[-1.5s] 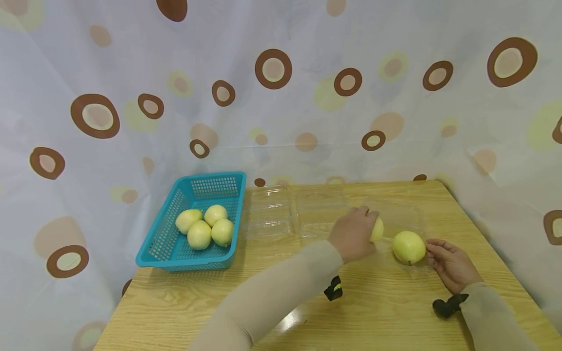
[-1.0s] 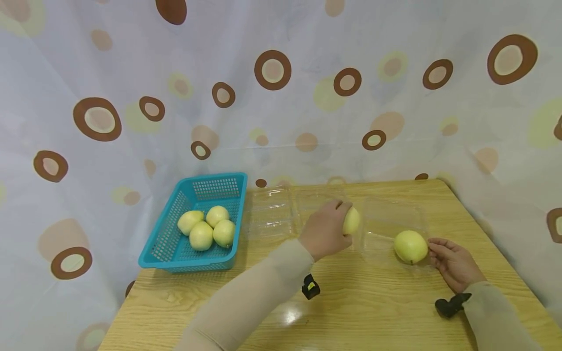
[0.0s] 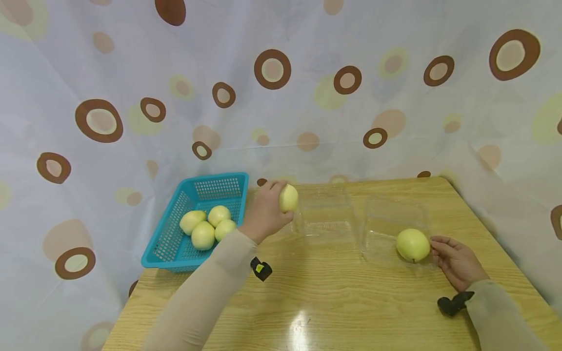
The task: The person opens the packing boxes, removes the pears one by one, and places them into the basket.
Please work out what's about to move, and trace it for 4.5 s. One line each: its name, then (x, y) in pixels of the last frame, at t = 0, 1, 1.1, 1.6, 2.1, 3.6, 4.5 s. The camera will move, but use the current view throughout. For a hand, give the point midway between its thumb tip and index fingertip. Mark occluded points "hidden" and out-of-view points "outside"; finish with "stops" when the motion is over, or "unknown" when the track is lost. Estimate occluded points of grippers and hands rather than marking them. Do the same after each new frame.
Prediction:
pale yellow pear: (287, 198) (213, 203) (208, 204) (197, 217) (195, 217) (187, 248) hidden
left hand: (296, 196) (224, 197) (218, 198) (208, 210) (206, 213) (200, 242) (215, 218)

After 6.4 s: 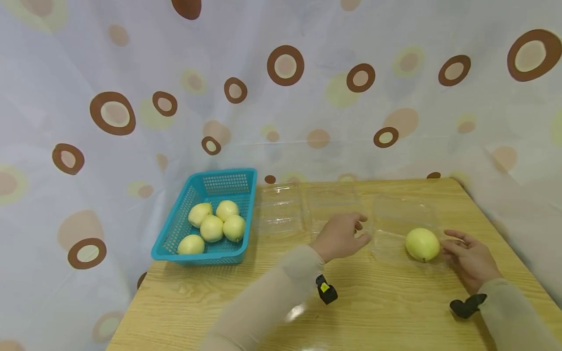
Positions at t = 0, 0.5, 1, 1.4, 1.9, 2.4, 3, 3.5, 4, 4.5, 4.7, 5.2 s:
yellow-green pear with stem: (422, 245) (422, 245) (422, 245) (424, 244) (424, 243) (419, 240) (405, 228) (386, 214) (356, 206) (317, 202) (308, 202) (286, 202)
left hand: (373, 226) (403, 238) (415, 233) (424, 236) (426, 239) (424, 238) (408, 223) (390, 210) (361, 202) (323, 197) (313, 197) (293, 197)

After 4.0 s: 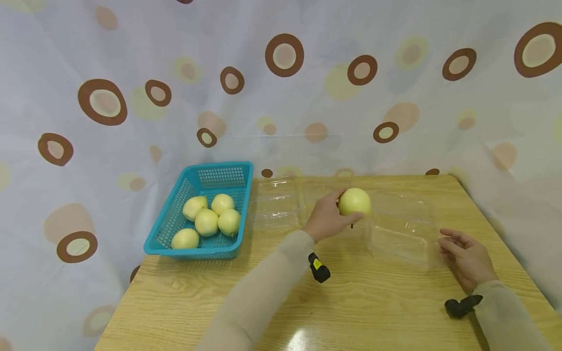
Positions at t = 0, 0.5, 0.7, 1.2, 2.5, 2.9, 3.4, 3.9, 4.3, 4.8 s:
yellow-green pear with stem: (354, 204) (313, 199) (305, 199) (282, 199) (223, 222) (218, 233) (219, 239) stops
left hand: (359, 200) (320, 194) (310, 194) (289, 194) (232, 214) (229, 228) (228, 229) (246, 216) (290, 231) (383, 246)

